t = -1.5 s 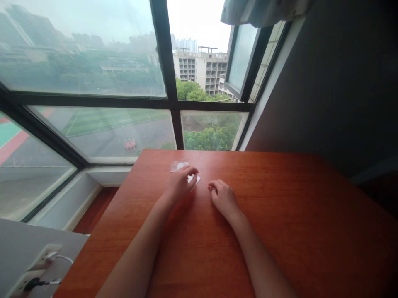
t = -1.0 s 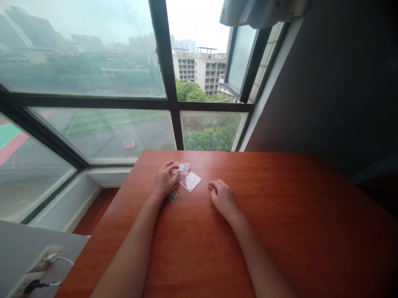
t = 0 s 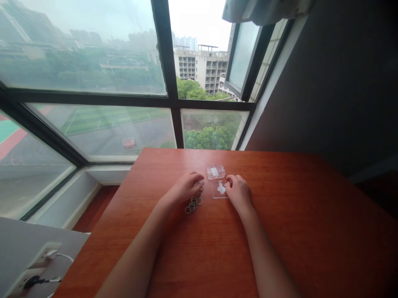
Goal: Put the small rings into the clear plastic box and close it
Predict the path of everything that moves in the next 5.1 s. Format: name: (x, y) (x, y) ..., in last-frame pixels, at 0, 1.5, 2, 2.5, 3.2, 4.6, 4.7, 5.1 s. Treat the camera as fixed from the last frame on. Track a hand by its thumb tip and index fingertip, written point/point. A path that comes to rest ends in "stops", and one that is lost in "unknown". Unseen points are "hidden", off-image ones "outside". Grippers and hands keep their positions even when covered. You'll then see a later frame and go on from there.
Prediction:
clear plastic box: (216, 172) (214, 172) (209, 177) (209, 181) (205, 179) stops
clear plastic lid: (221, 190) (225, 187) (225, 185) (224, 183) (220, 180) stops
bunch of small colored rings: (195, 201) (211, 196) (210, 200) stops
left hand: (203, 184)/(205, 183) (205, 182)/(209, 173) (201, 188)/(204, 185) (206, 192)/(211, 189) (204, 185)/(199, 187) (207, 202)/(207, 204) (205, 198)/(205, 203) (202, 194)/(203, 196)
right hand: (230, 183)/(226, 180) (233, 184)/(226, 174) (236, 181)/(231, 178) (236, 180)/(232, 176) (230, 184)/(223, 174) (220, 202)/(217, 202) (220, 202)/(217, 201) (218, 197)/(217, 200)

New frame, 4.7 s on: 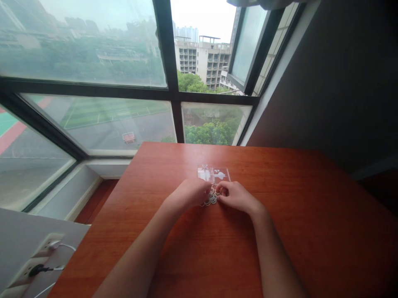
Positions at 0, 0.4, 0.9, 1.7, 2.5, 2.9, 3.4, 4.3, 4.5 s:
small pale ring: hidden hidden hidden hidden hidden (213, 177) (201, 168) hidden hidden
left hand: (205, 193)/(205, 197) (203, 189)/(203, 191) (202, 186)/(203, 187) (198, 182)/(200, 183) (200, 179)/(201, 180) (210, 180)/(211, 183) (200, 170)/(200, 172) (200, 170)/(199, 167) (200, 172)/(199, 166)
right hand: (220, 197)/(218, 196) (218, 192)/(217, 195) (220, 189)/(219, 192) (227, 180)/(226, 183) (222, 178)/(221, 180) (215, 179)/(213, 180) (215, 182)/(213, 184) (214, 189)/(214, 191) (216, 187)/(216, 189)

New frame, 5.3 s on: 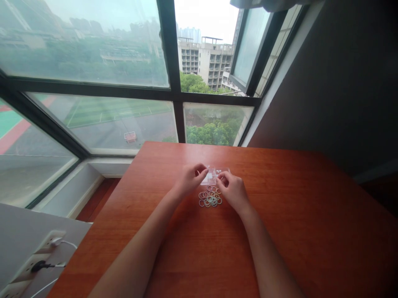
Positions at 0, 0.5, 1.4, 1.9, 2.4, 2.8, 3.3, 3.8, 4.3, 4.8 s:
small pale ring: (215, 176) (214, 177) (202, 168) hidden hidden hidden hidden hidden hidden hidden
small pink ring: hidden hidden hidden hidden hidden (211, 189) (215, 174) (215, 175) (215, 174) (206, 168)
left hand: (207, 171)/(207, 175) (214, 180)/(213, 182) (200, 169)/(201, 170) (200, 171)/(201, 171) (200, 177)/(204, 175) (200, 177)/(204, 175) (211, 174)/(213, 177) (215, 178)/(214, 181) (215, 177)/(213, 180) (206, 167)/(204, 170)
right hand: (218, 180)/(218, 181) (218, 179)/(218, 180) (220, 184)/(218, 185) (216, 186)/(215, 188) (215, 192)/(214, 194) (215, 188)/(215, 190) (219, 178)/(219, 179) stops

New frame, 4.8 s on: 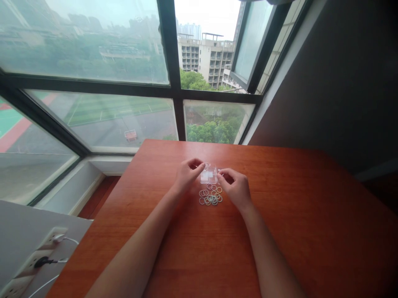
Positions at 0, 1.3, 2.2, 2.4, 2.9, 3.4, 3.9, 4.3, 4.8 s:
small pale ring: hidden hidden (215, 190) (217, 182) (217, 175) (215, 174) (203, 166) hidden hidden
left hand: (206, 165)/(204, 168) (202, 171)/(203, 169) (202, 170)/(203, 168) (203, 168)/(204, 167) (215, 177)/(215, 177) (212, 177)/(212, 179) (201, 167)/(201, 167) stops
right hand: (219, 176)/(218, 177) (216, 187)/(216, 188) (217, 187)/(217, 189) (219, 182)/(217, 181) (221, 176)/(220, 176) (222, 175)/(221, 175) (220, 175)/(219, 175) (215, 181)/(214, 181) (208, 194)/(206, 195)

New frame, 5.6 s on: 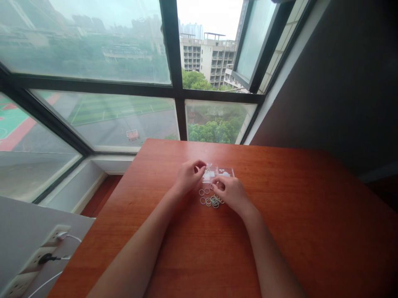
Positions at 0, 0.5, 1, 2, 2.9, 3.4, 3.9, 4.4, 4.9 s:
small pink ring: (211, 185) (214, 175) (209, 168) hidden hidden hidden hidden hidden hidden
small pale ring: hidden hidden (202, 192) (202, 193) (206, 187) (215, 174) (210, 169) hidden hidden
left hand: (205, 168)/(206, 168) (216, 175)/(215, 177) (208, 170)/(209, 172) (201, 166)/(202, 167) (204, 168)/(206, 169) (215, 174)/(215, 177) (211, 170)/(209, 173) (202, 166)/(203, 167) (202, 167)/(203, 168)
right hand: (215, 186)/(213, 186) (218, 179)/(216, 180) (218, 179)/(216, 180) (207, 193)/(204, 194) (209, 191)/(206, 190) (218, 178)/(217, 179) (219, 178)/(217, 177) (223, 176)/(221, 175) (226, 192)/(224, 194)

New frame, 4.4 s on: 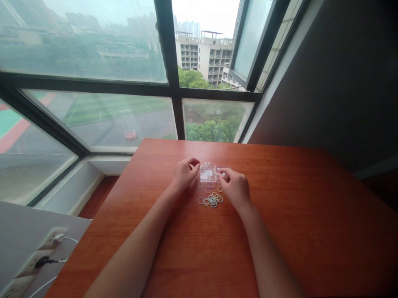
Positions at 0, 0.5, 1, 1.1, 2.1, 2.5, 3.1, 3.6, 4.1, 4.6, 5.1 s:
small pink ring: hidden hidden hidden hidden (211, 185) (211, 185) (214, 172) (210, 168) hidden hidden hidden
left hand: (200, 166)/(200, 166) (199, 166)/(200, 167) (199, 167)/(201, 168) (199, 167)/(201, 168) (201, 168)/(203, 169) (202, 169)/(204, 169) (213, 173)/(212, 178) (210, 169)/(210, 172) (205, 166)/(207, 162) (200, 166)/(203, 164) (205, 167)/(207, 167)
right hand: (220, 175)/(219, 174) (224, 190)/(222, 193) (219, 195)/(217, 198) (219, 194)/(216, 196) (216, 189)/(213, 190) (216, 188)/(215, 190) (218, 178)/(216, 179) (217, 178)/(216, 178) (214, 185)/(211, 184) (216, 187)/(215, 188) (216, 184)/(214, 184)

